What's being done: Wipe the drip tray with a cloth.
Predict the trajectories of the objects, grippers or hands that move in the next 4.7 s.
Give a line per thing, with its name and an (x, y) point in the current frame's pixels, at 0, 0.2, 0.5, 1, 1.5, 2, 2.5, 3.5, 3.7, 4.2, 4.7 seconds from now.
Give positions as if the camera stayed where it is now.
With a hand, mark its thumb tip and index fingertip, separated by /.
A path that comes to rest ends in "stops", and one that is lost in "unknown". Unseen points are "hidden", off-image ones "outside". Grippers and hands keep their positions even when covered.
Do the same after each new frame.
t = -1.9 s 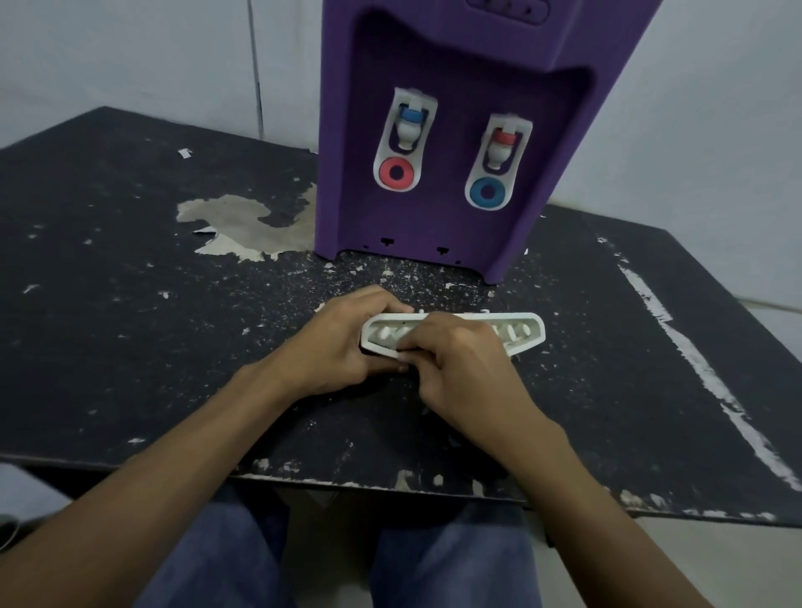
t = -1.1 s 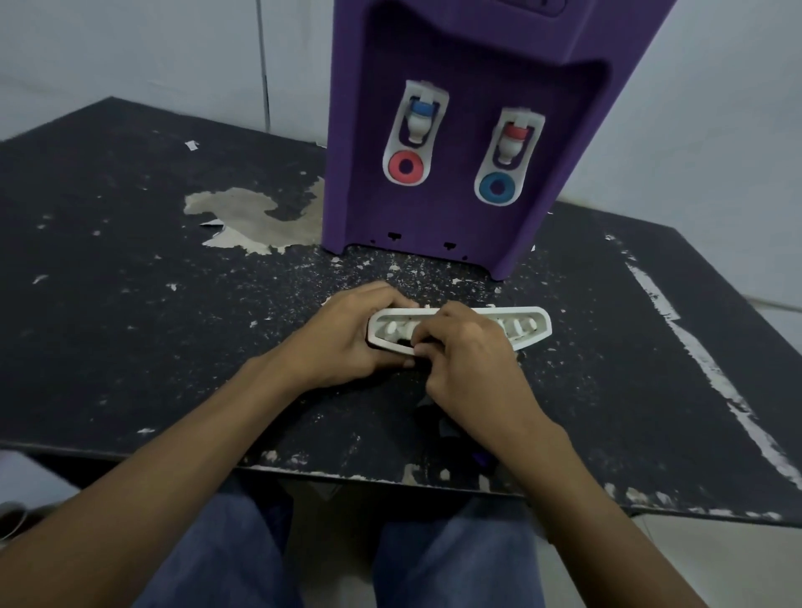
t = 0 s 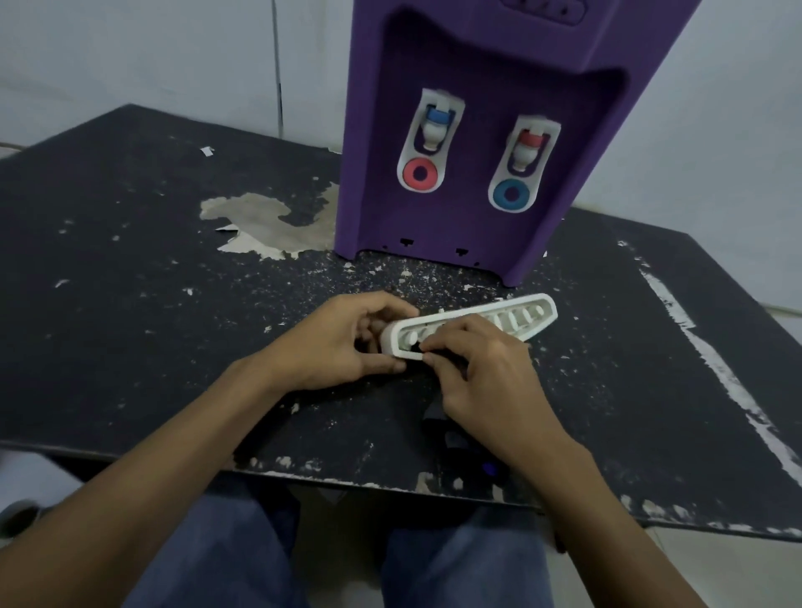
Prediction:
gray and purple cloth: (456, 439) (459, 435) (438, 431) (452, 435) (455, 441) (446, 440) (458, 454) (482, 426) (491, 418) (476, 417) (479, 415)
left hand: (404, 369)/(419, 316) (405, 374)/(409, 336) (409, 370)/(410, 337) (410, 370)/(411, 337) (409, 373)/(415, 337) (410, 371)/(412, 337) (411, 372)/(409, 344) (406, 365)/(422, 323) (401, 355)/(423, 312) stops
right hand: (428, 356)/(421, 342) (437, 358)/(428, 344) (423, 355)/(404, 342) (422, 347)/(418, 328) (414, 357)/(406, 356) (408, 366)/(408, 346) (413, 355)/(433, 384) (478, 341)/(469, 331) (491, 332)/(491, 310) (440, 321)/(427, 307) (430, 326)/(426, 304)

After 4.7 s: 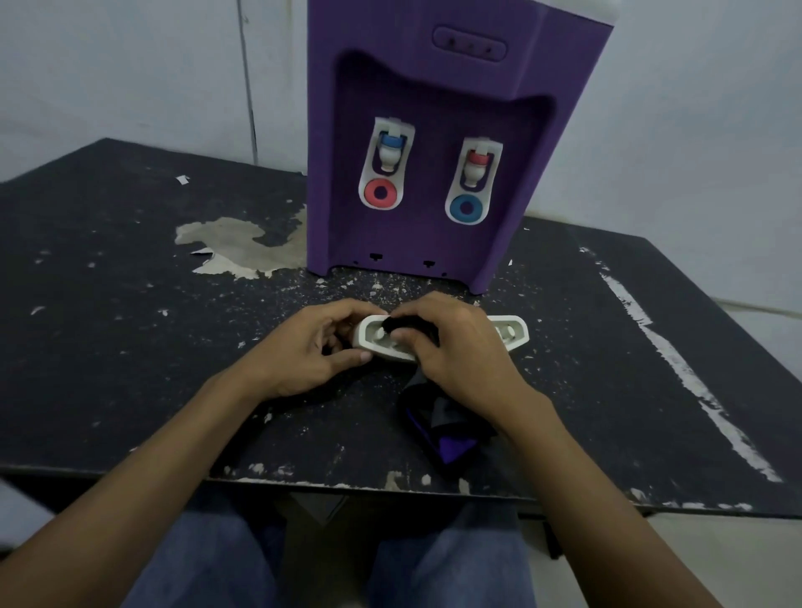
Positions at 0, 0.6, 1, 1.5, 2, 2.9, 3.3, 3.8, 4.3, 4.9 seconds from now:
white plastic drip tray: (441, 336) (442, 335) (440, 336) (420, 343) (416, 342) (416, 341) (423, 343) (428, 340) stops
gray and purple cloth: (444, 414) (439, 412) (438, 414) (449, 407) (449, 408) (442, 410) (455, 409) (448, 418) (482, 402) (456, 414)
right hand: (394, 332)/(390, 313) (398, 325)/(391, 315) (388, 328)/(380, 323) (412, 323)/(398, 319) (409, 328)/(398, 324) (404, 320)/(398, 312) (428, 331)/(419, 330) (406, 333)/(400, 330) (470, 324)/(465, 326) (418, 332)/(411, 316)

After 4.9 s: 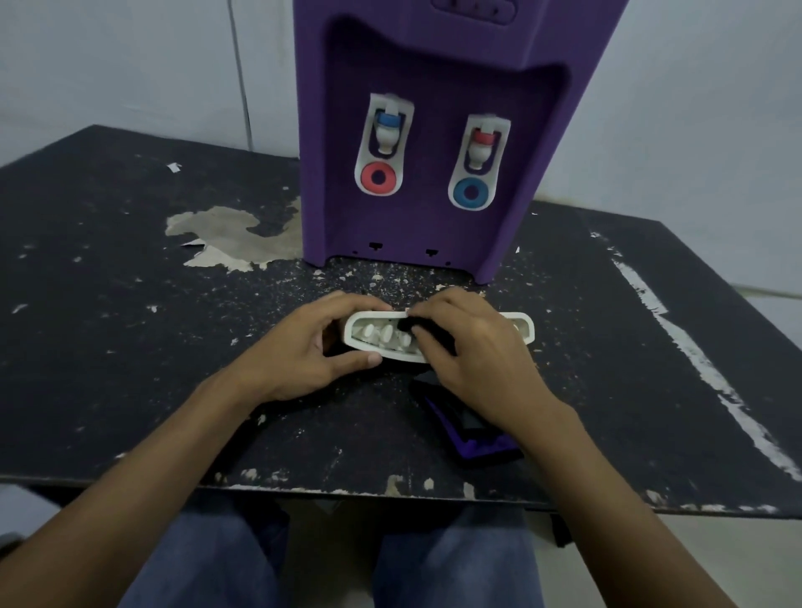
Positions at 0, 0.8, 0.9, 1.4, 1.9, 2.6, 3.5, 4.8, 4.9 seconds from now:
gray and purple cloth: (461, 414) (456, 419) (458, 427) (460, 417) (452, 421) (433, 387) (503, 412) (501, 416) (494, 416)
right hand: (420, 327)/(413, 309) (412, 332)/(410, 318) (404, 332)/(400, 321) (415, 331)/(415, 317) (413, 329)/(409, 313) (413, 324)/(417, 328) (419, 327)/(422, 312) (399, 324)/(404, 343) (399, 319)/(404, 341)

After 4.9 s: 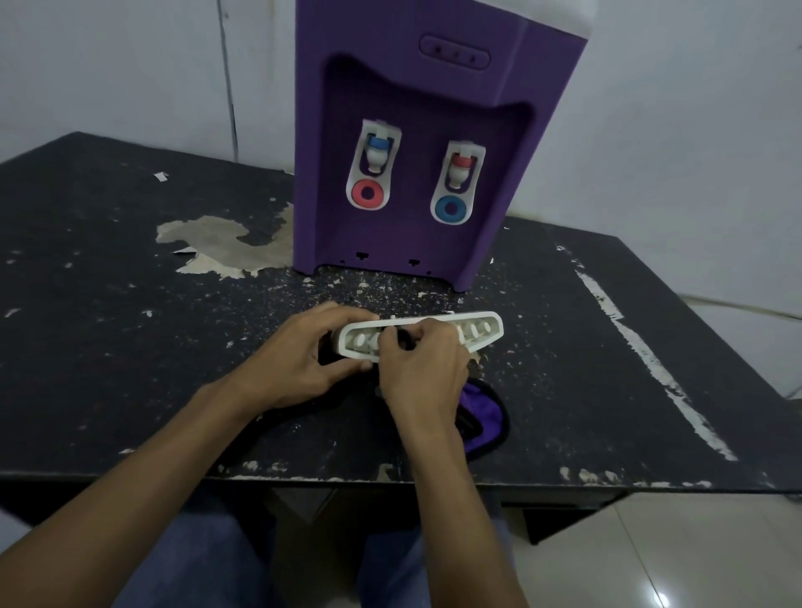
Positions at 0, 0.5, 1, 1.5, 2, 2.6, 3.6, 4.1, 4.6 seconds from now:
gray and purple cloth: (474, 409) (474, 410) (482, 409) (420, 415) (428, 410) (431, 414) (442, 395) (432, 394) (454, 388)
left hand: (373, 363)/(380, 318) (374, 365)/(378, 319) (371, 364)/(378, 317) (368, 362)/(377, 313) (368, 364)/(376, 315) (368, 359)/(378, 314) (367, 362)/(376, 313) (363, 354)/(371, 312) (352, 329)/(356, 298)
right hand: (388, 322)/(392, 343) (394, 320)/(396, 337) (384, 337)/(388, 342) (398, 337)/(387, 327) (392, 333)/(379, 334) (394, 340)/(389, 333) (434, 339)/(422, 343) (429, 309)/(430, 312) (466, 321)/(471, 320)

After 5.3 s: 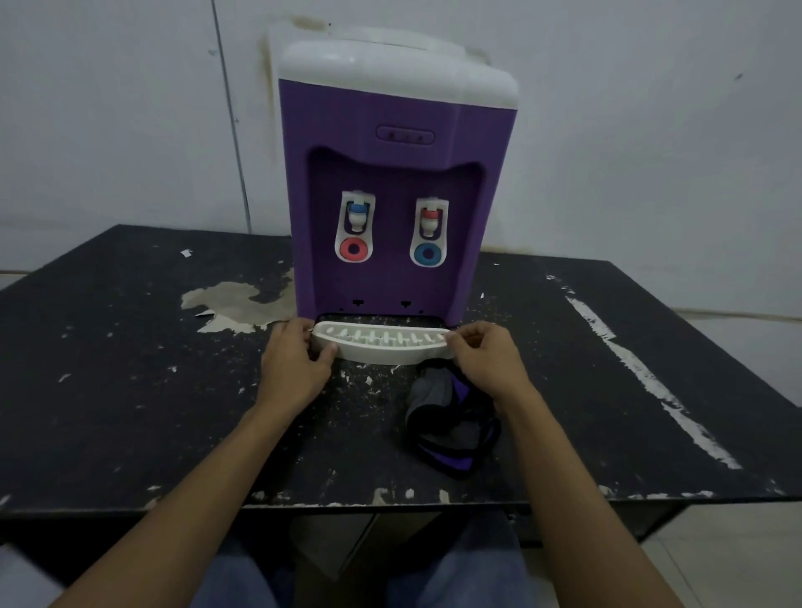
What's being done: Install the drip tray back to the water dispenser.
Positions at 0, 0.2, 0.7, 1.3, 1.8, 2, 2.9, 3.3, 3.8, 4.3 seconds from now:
white plastic drip tray: (382, 342) (382, 338) (383, 322) stops
gray and purple cloth: (451, 416) (451, 416) (451, 416) (452, 413) (433, 402) (434, 411) (476, 401) (505, 376) (559, 329) (536, 304)
left hand: (334, 345)/(316, 327) (334, 340)/(316, 327) (335, 330)/(322, 313) (425, 378)/(418, 363) (417, 344)/(397, 350) (401, 359)/(382, 348) (470, 397)/(456, 385) (499, 332)/(492, 330) (545, 326)/(563, 306) (517, 281)/(505, 287)
right hand: (449, 329)/(450, 340) (446, 341)/(447, 337) (441, 323)/(441, 317) (486, 419)/(462, 377) (441, 361)/(443, 346) (456, 391)/(454, 367) (509, 344)/(502, 359) (538, 311)/(500, 335) (553, 299)/(566, 292) (550, 274)/(552, 269)

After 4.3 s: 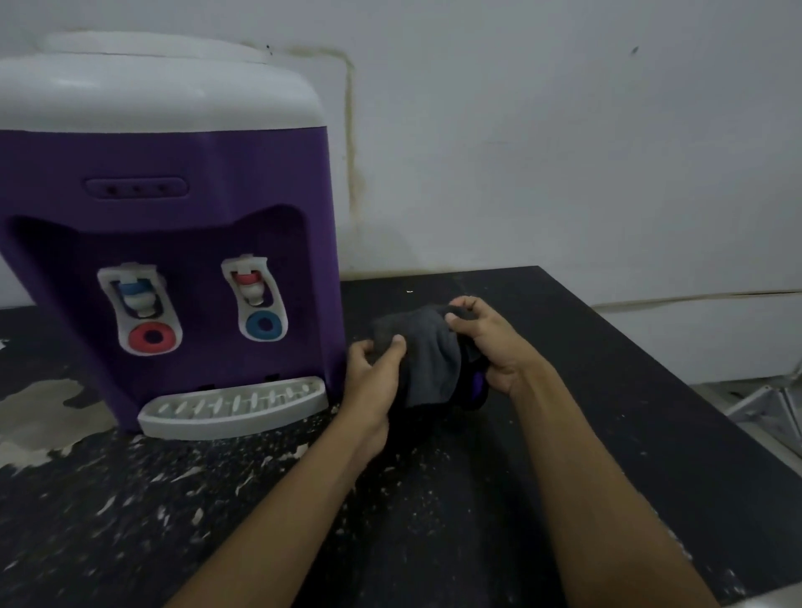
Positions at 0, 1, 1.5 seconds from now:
gray and purple cloth: (429, 357) (416, 364) (408, 376)
left hand: (400, 333)/(391, 340) (400, 367)/(388, 348) (398, 374)/(390, 346)
right hand: (441, 317)/(444, 309) (438, 339)/(434, 340) (428, 312)/(417, 303)

